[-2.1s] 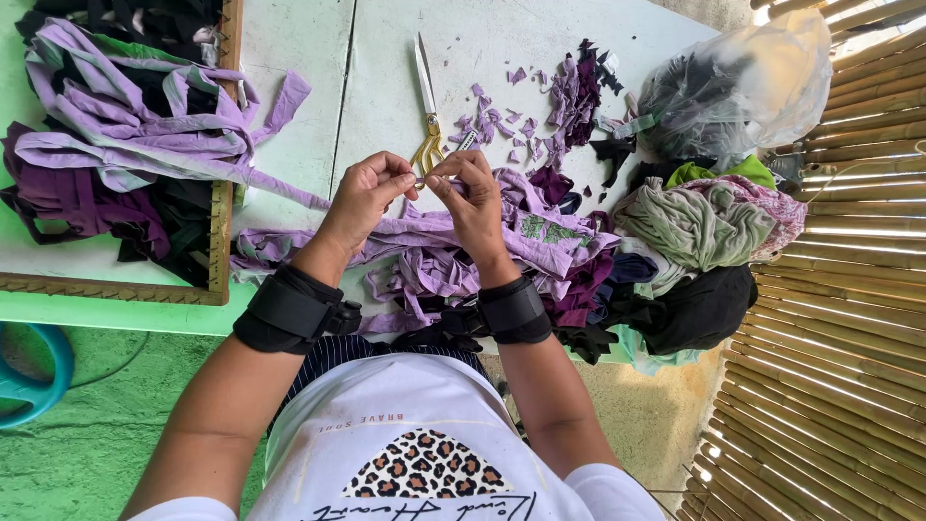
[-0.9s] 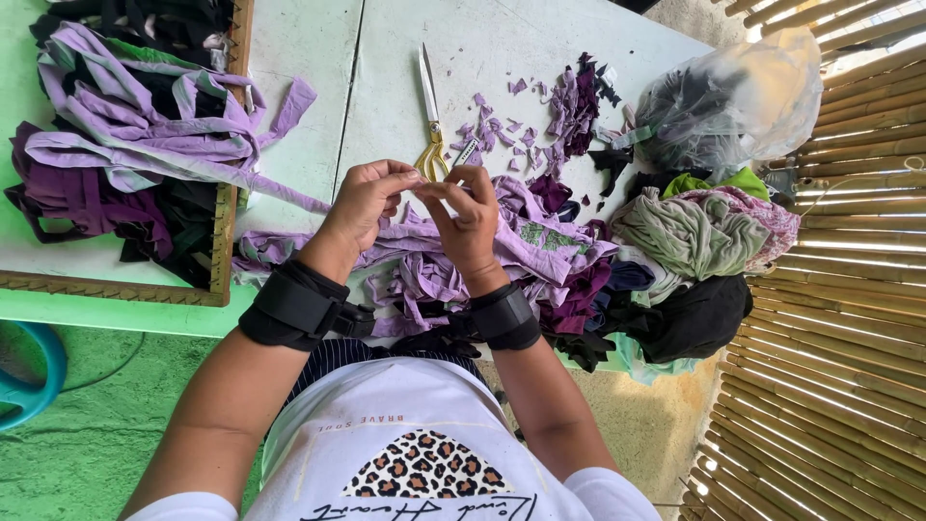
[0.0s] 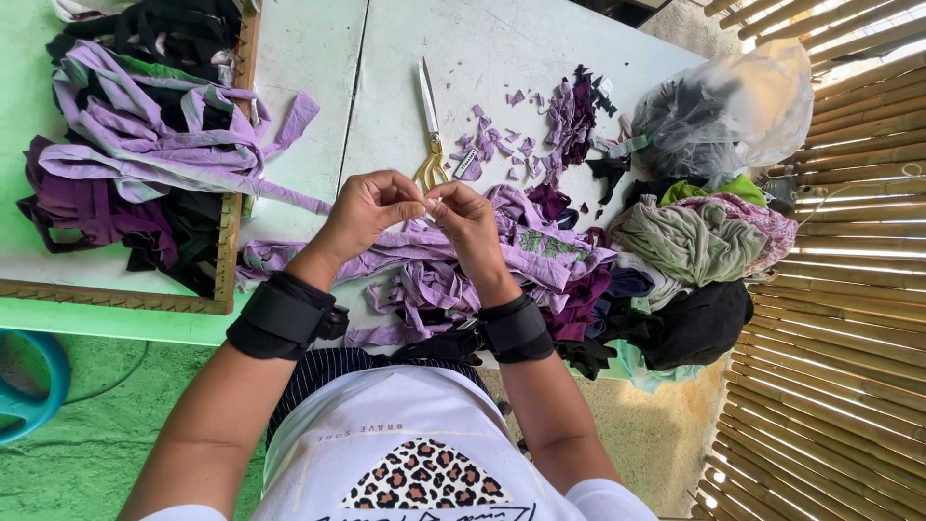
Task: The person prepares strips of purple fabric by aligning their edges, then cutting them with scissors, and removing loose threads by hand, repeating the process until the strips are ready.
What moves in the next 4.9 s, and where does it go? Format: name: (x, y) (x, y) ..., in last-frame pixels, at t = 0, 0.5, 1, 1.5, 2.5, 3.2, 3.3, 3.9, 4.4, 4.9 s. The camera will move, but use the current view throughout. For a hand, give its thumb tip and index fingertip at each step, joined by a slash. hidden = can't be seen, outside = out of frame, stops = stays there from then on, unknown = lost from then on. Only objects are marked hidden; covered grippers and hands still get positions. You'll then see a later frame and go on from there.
left hand: (422, 208)/(420, 202) (413, 201)/(415, 200) (424, 216)/(422, 212) (421, 202)/(420, 200) (418, 203)/(423, 208) (425, 199)/(420, 202) (425, 197)/(419, 198) (427, 199)/(424, 202) (434, 210)/(430, 205) (418, 235)/(406, 233)
right hand: (430, 202)/(427, 202) (428, 208)/(427, 188) (431, 207)/(432, 209) (429, 205)/(431, 200) (430, 212)/(432, 206) (432, 208)/(441, 204) (431, 211)/(439, 205) (440, 218)/(447, 212) (443, 205)/(429, 219) (436, 237)/(438, 251)

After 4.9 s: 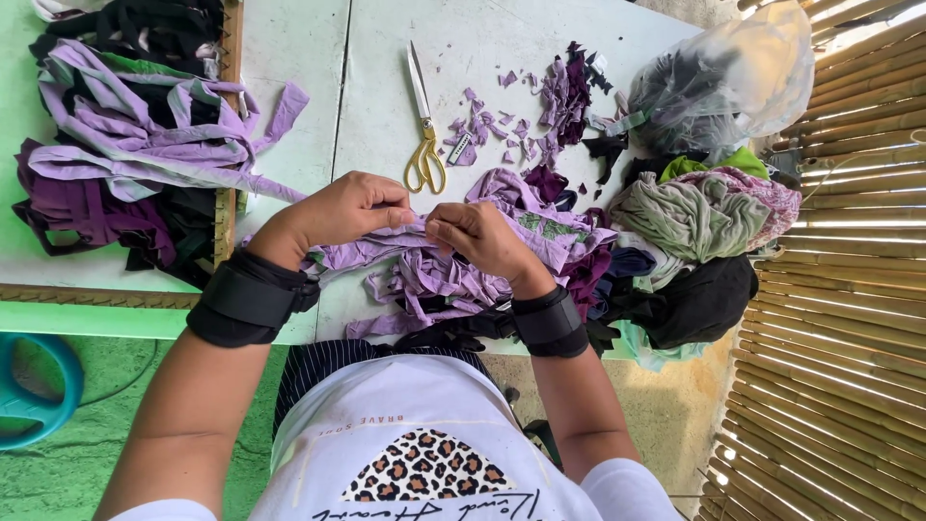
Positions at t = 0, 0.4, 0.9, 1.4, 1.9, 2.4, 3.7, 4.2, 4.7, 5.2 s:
gold-handled scissors: (427, 126) (427, 126) (427, 126) (427, 126) (427, 126) (430, 128) (472, 209) (489, 180) (451, 136) (451, 197)
long lavender fabric strip: (297, 197) (310, 201) (318, 200) (292, 193) (268, 176) (267, 172) (337, 178) (329, 187) stops
left hand: (412, 223)/(400, 222) (428, 245)/(441, 227) (409, 225)/(403, 231) (374, 219)/(376, 222) (356, 189)/(362, 187) (357, 178)/(357, 174) (447, 175)/(448, 172) (420, 173)/(417, 169) (419, 189)/(430, 168) (424, 169)/(425, 166)
right hand: (430, 225)/(433, 240) (439, 213)/(433, 192) (410, 234)/(422, 237) (411, 197)/(408, 200) (432, 176)/(446, 164) (430, 168)/(441, 139) (473, 266)/(479, 216) (480, 232)/(484, 203) (427, 186)/(446, 146) (443, 249)/(460, 205)

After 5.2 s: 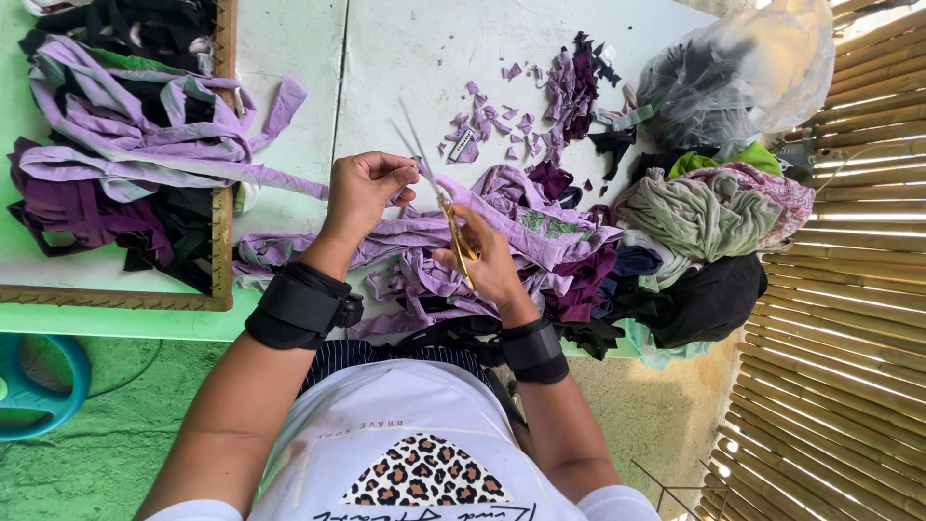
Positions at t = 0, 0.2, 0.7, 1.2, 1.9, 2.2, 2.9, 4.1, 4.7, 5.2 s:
gold-handled scissors: (441, 198) (446, 205) (448, 212) (447, 154) (420, 118) stops
long lavender fabric strip: (311, 188) (321, 189) (325, 192) (291, 197) (290, 193) (321, 147) (344, 174) (341, 193) (348, 203) (354, 202)
left hand: (413, 170)/(414, 166) (424, 175)/(424, 172) (430, 180)/(429, 175) (381, 215)/(383, 206) (382, 214)/(381, 200) (220, 107)/(223, 102) (251, 159)/(235, 114) (110, 180)/(63, 141) (453, 221)/(458, 213) (455, 231)/(456, 210)
right hand: (434, 252)/(452, 205) (433, 263)/(451, 215) (441, 260)/(447, 226) (443, 206)/(455, 171) (402, 163)/(414, 140) (409, 215)/(412, 212) (463, 215)/(462, 225) (464, 206)/(456, 210) (481, 212)/(478, 198) (459, 221)/(456, 224)

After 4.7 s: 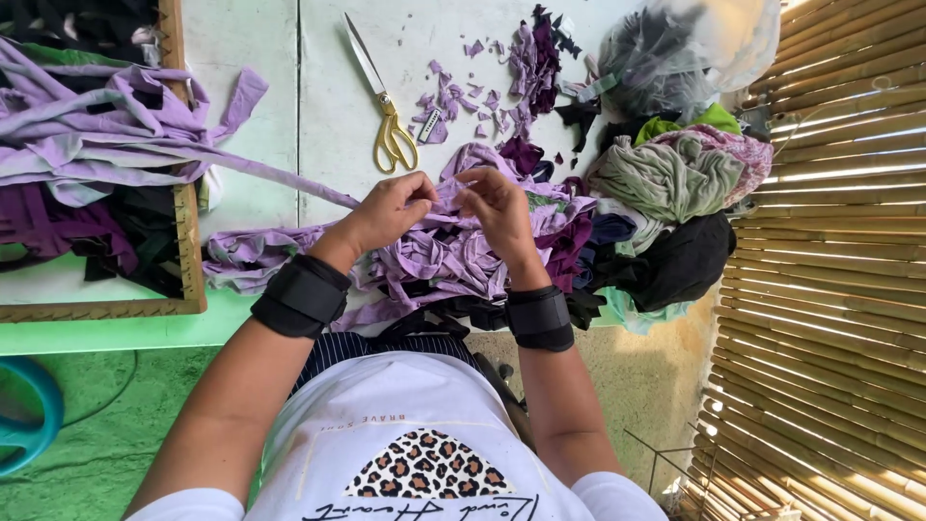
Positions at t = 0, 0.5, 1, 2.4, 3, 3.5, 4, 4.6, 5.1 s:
long lavender fabric strip: (321, 191) (327, 190) (292, 181) (244, 168) (285, 172) (274, 169) (298, 182) (290, 175) (283, 171)
left hand: (429, 204)/(434, 196) (432, 213)/(431, 192) (380, 178)/(370, 186) (345, 189)/(348, 180) (375, 201)/(380, 191) (355, 193)/(349, 181) (373, 200)/(357, 134) (395, 178)/(392, 172) (390, 172)/(387, 166)
right hand: (457, 194)/(453, 180) (435, 205)/(433, 208) (480, 201)/(485, 206) (478, 219)/(483, 216) (464, 197)/(456, 189) (366, 194)/(362, 211) (397, 176)/(389, 171) (404, 174)/(404, 169) (398, 174)/(397, 169)

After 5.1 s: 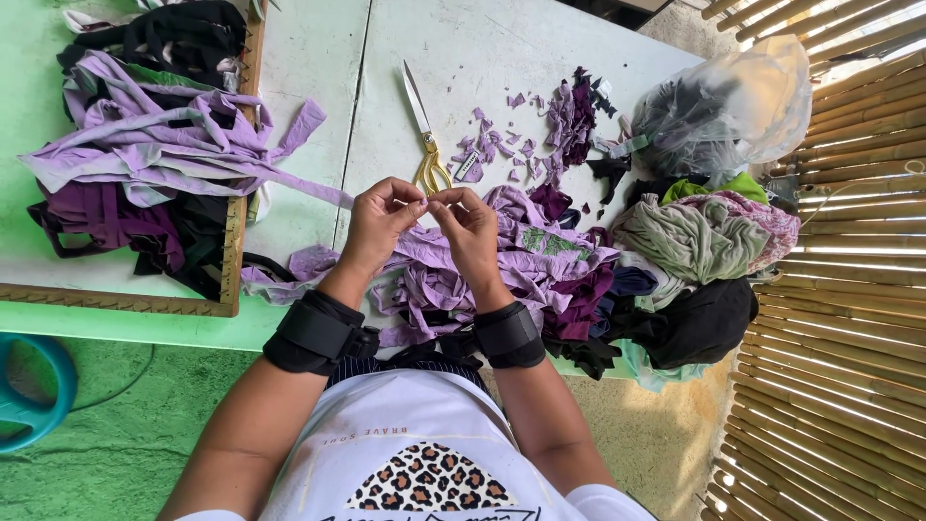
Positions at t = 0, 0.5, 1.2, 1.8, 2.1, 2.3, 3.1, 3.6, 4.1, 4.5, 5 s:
left hand: (425, 203)/(423, 198) (427, 207)/(423, 202) (435, 220)/(437, 217) (421, 200)/(425, 199) (423, 199)/(426, 202) (423, 201)/(426, 202) (432, 210)/(434, 208) (434, 223)/(441, 220) (425, 218)/(429, 211) (428, 228)/(431, 221) (429, 229)/(427, 223)
right hand: (432, 206)/(432, 201) (440, 205)/(442, 204) (440, 206)/(438, 208) (431, 218)/(433, 202) (430, 219)/(430, 211) (425, 227)/(427, 220) (445, 224)/(448, 221) (441, 222)/(443, 220) (440, 219)/(437, 209) (446, 225)/(441, 213) (438, 222)/(440, 216)

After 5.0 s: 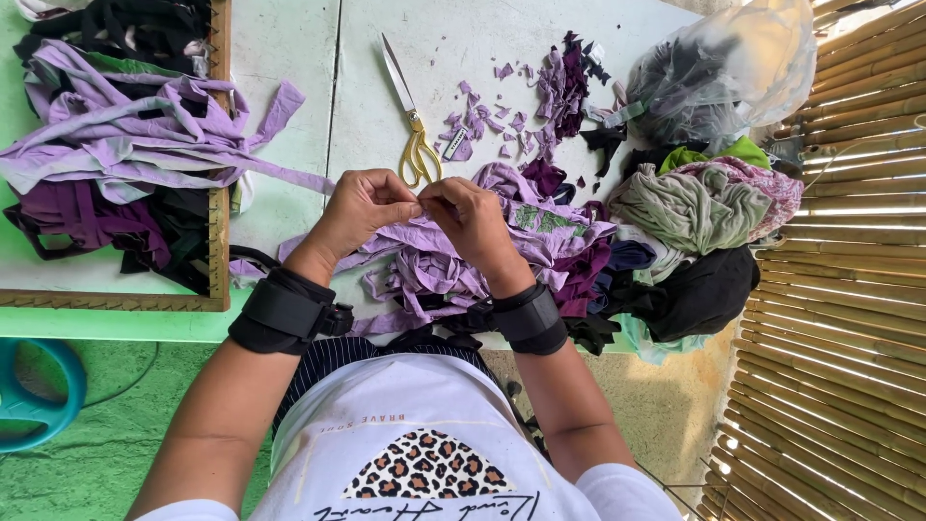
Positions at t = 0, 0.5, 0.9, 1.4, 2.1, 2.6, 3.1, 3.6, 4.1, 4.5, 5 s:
left hand: (418, 212)/(415, 205) (424, 192)/(421, 185) (420, 185)/(425, 190) (417, 190)/(429, 199) (423, 188)/(414, 189) (425, 193)/(423, 193) (422, 195)/(419, 192) (398, 167)/(400, 167) (430, 202)/(435, 189) (431, 199)/(431, 189) (428, 196)/(424, 189)
right hand: (426, 204)/(428, 197) (430, 196)/(432, 191) (435, 194)/(433, 183) (434, 204)/(433, 194) (431, 201)/(432, 188) (436, 198)/(439, 190) (434, 198)/(441, 192) (447, 201)/(452, 200) (448, 196)/(449, 191) (446, 195)/(449, 189) (444, 201)/(450, 196)

